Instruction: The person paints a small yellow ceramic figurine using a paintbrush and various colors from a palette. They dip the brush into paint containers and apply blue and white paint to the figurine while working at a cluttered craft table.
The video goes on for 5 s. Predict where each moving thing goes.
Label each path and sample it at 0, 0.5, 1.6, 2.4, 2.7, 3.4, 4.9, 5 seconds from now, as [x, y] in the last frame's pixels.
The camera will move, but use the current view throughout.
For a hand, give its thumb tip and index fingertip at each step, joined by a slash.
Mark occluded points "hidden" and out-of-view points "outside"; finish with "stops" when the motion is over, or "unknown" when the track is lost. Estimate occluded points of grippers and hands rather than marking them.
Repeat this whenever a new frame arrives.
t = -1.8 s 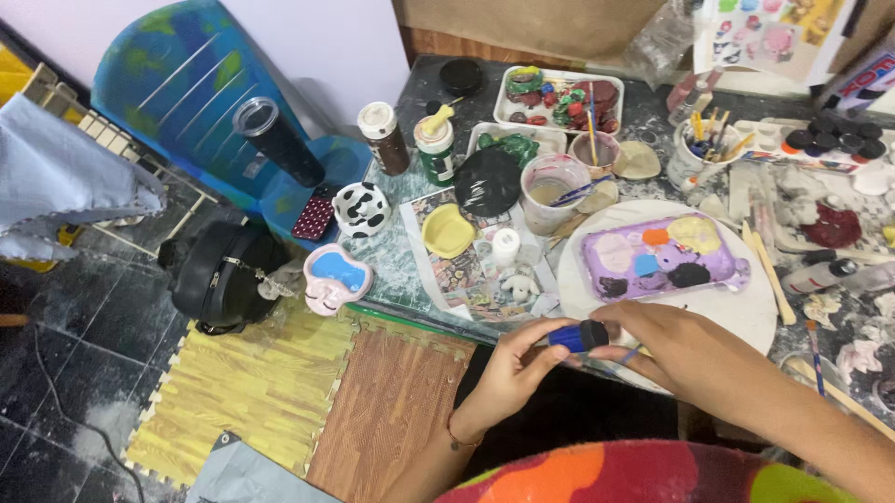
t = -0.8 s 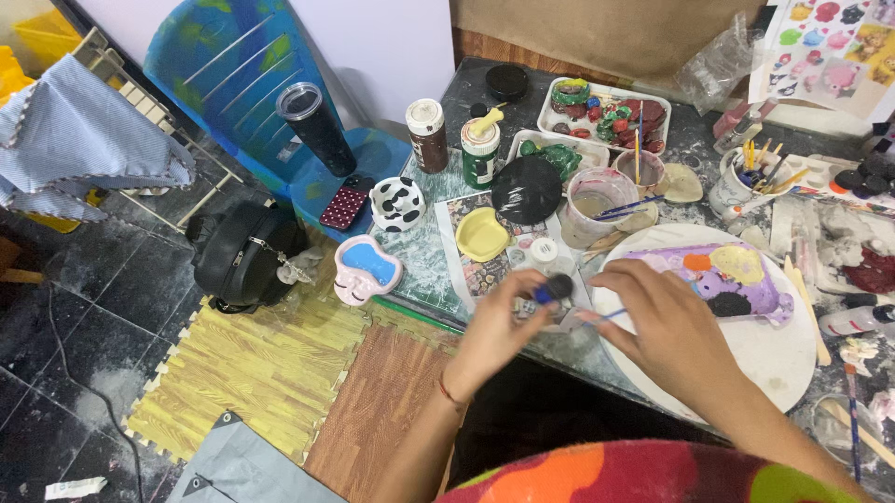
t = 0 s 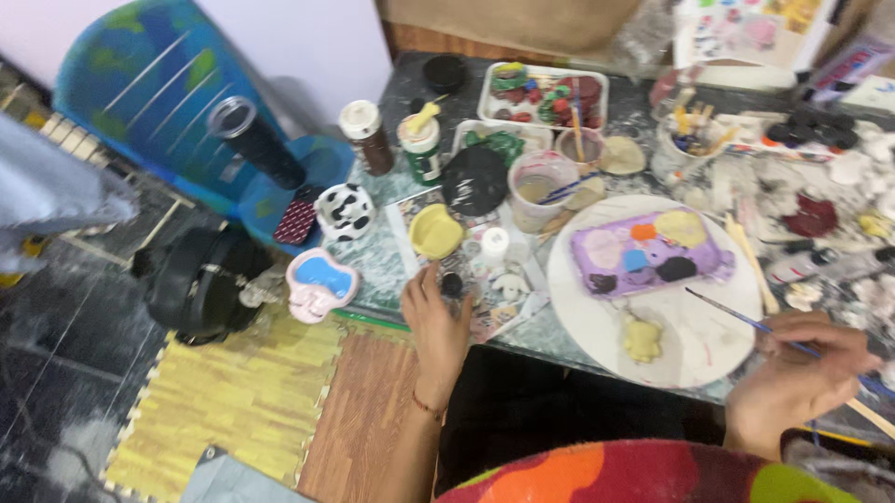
thin blue-handled paintbrush: [783, 337] [741, 262] [761, 268] [727, 295] stops
small white paint jar: [494, 251] [494, 251] hidden [527, 237] [545, 249] [605, 239] stops
round white jar lid: [495, 239] [495, 239] hidden [526, 236] [546, 247] [607, 237] stops
left hand: [472, 296]/[438, 263] [571, 293]/[553, 251] [538, 249]/[538, 216] [541, 243]/[533, 221] [563, 256]/[551, 232] [625, 255]/[612, 230] stops
right hand: [854, 370]/[780, 347] [695, 250]/[703, 245] [793, 268]/[778, 273] [736, 300]/[743, 296] stops

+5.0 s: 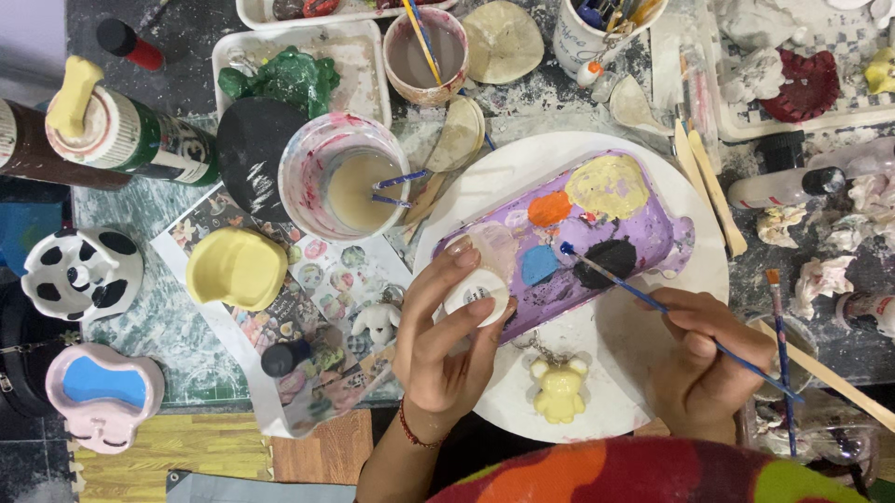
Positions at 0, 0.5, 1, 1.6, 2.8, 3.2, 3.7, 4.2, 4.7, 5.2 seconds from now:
left hand: [509, 311]/[479, 298] [505, 310]/[480, 298] [510, 306]/[483, 296] [507, 306]/[486, 295] [508, 304]/[489, 291] stops

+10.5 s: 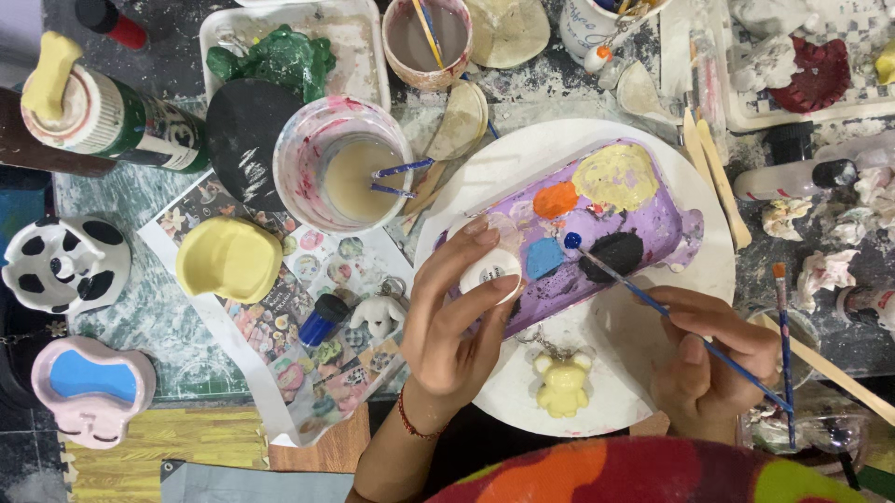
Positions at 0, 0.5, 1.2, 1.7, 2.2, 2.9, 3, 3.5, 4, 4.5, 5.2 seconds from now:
thin blue-handled paintbrush: [684, 328] [684, 327] [677, 327] [806, 437] [782, 485] outside [808, 496] outside outside [840, 500] [851, 467]
small white paint jar: [492, 275] [490, 274] [491, 274] [482, 388] outside outside outside outside outside [748, 502] [752, 471]
round white jar lid: [492, 277] [491, 276] [491, 276] [475, 364] outside outside outside outside outside [615, 486] [661, 421]
left hand: [520, 287]/[504, 277] [519, 288]/[504, 275] [517, 289]/[505, 276] [520, 388]/[483, 380] outside outside outside outside outside outside/[622, 490] [665, 463]/[700, 426]
right hand: [699, 337]/[703, 312] [700, 335]/[707, 312] [697, 332]/[705, 318] [638, 387]/[740, 415] outside [655, 498]/outside [659, 489]/outside [676, 502]/outside outside [686, 464]/outside [673, 443]/[773, 482]

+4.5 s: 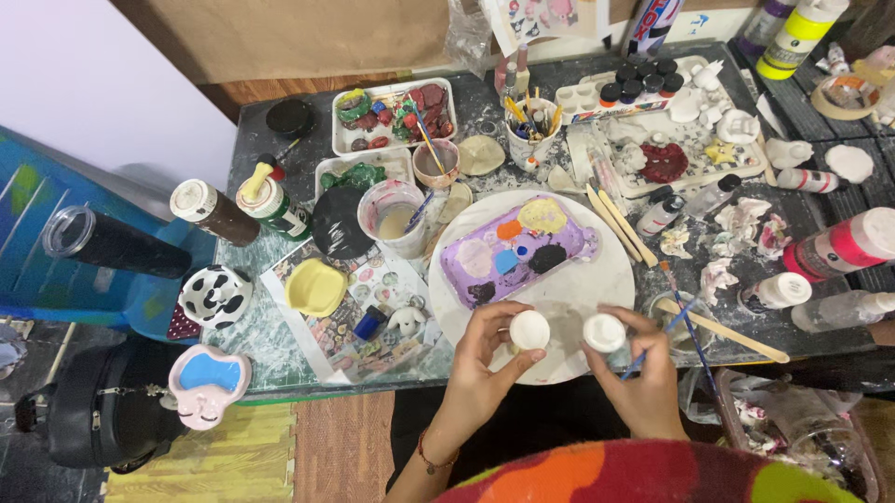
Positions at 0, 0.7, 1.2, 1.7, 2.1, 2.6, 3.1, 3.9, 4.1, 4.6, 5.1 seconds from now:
thin blue-handled paintbrush: [660, 334] [660, 315] [745, 367] [598, 364] [516, 305] [506, 303] [517, 314] [519, 315] [495, 271] [556, 224] [582, 194]
small white paint jar: [604, 334] [602, 316] [603, 305] stops
round white jar lid: [530, 331] [558, 308] stops
cream plastic sculpting tool: [628, 228] [628, 228] [628, 228] [628, 228] [628, 228] [628, 228] [628, 208] [629, 173] [646, 170] [684, 253] [729, 275]
slim teal-handled craft tool: hidden hidden hidden hidden hidden hidden [600, 192] [621, 180] [623, 165] [625, 235] [652, 182]
left hand: [544, 355]/[524, 312] [564, 329]/[565, 287] [602, 363]/[604, 331] [592, 374]/[604, 377] [521, 315]/[538, 342] [529, 323]/[532, 342] [560, 330]/[534, 331] [562, 326]/[540, 324] [560, 293]/[541, 281] [636, 260]/[605, 238] [648, 221]/[604, 208]
right hand: [585, 344]/[634, 347] [577, 335]/[625, 332] [679, 397]/[669, 400] [581, 415]/[599, 414] [626, 335]/[622, 328] [640, 209]/[643, 206] [630, 196]/[638, 190] [660, 184]/[663, 195] [687, 189]/[676, 196] [710, 263]/[677, 285] [760, 266]/[741, 318]

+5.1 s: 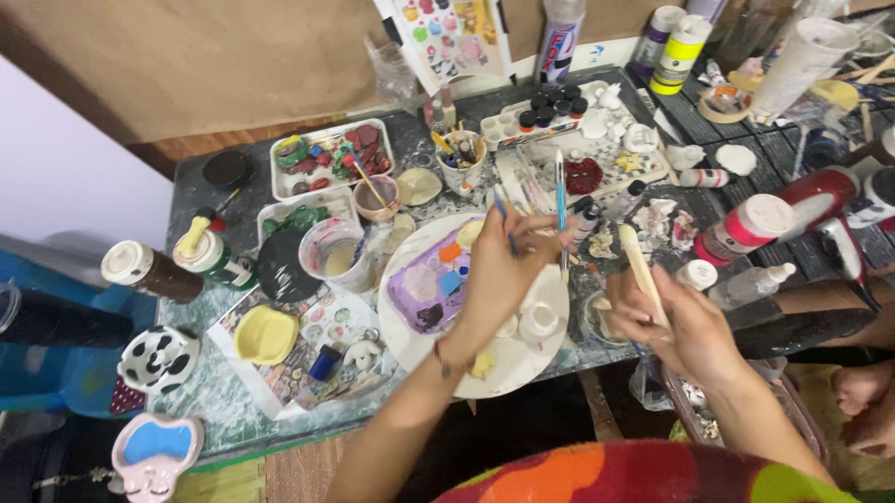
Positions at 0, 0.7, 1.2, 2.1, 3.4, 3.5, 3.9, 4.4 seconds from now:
thin blue-handled paintbrush: [503, 219] [550, 160] [620, 331] [664, 335] [587, 356] [580, 353] [563, 355] [544, 350]
cream plastic sculpting tool: [642, 277] [730, 242] [798, 359] [838, 423] [729, 395] [719, 390] [693, 381] [662, 414]
slim teal-handled craft tool: [561, 203] [568, 220] [572, 228] stops
left hand: [563, 237]/[524, 230] [581, 200]/[571, 191] [685, 369]/[644, 372] [722, 418]/[718, 402] [648, 406]/[604, 389] [640, 400]/[598, 387] [623, 393]/[577, 385] [604, 394]/[561, 385]
right hand: [658, 266]/[651, 315] [648, 299]/[631, 269] [713, 389]/[705, 377] [740, 454]/[764, 437] [663, 420]/[676, 403] [656, 420]/[678, 402] [643, 398]/[658, 392] [630, 404]/[638, 388]

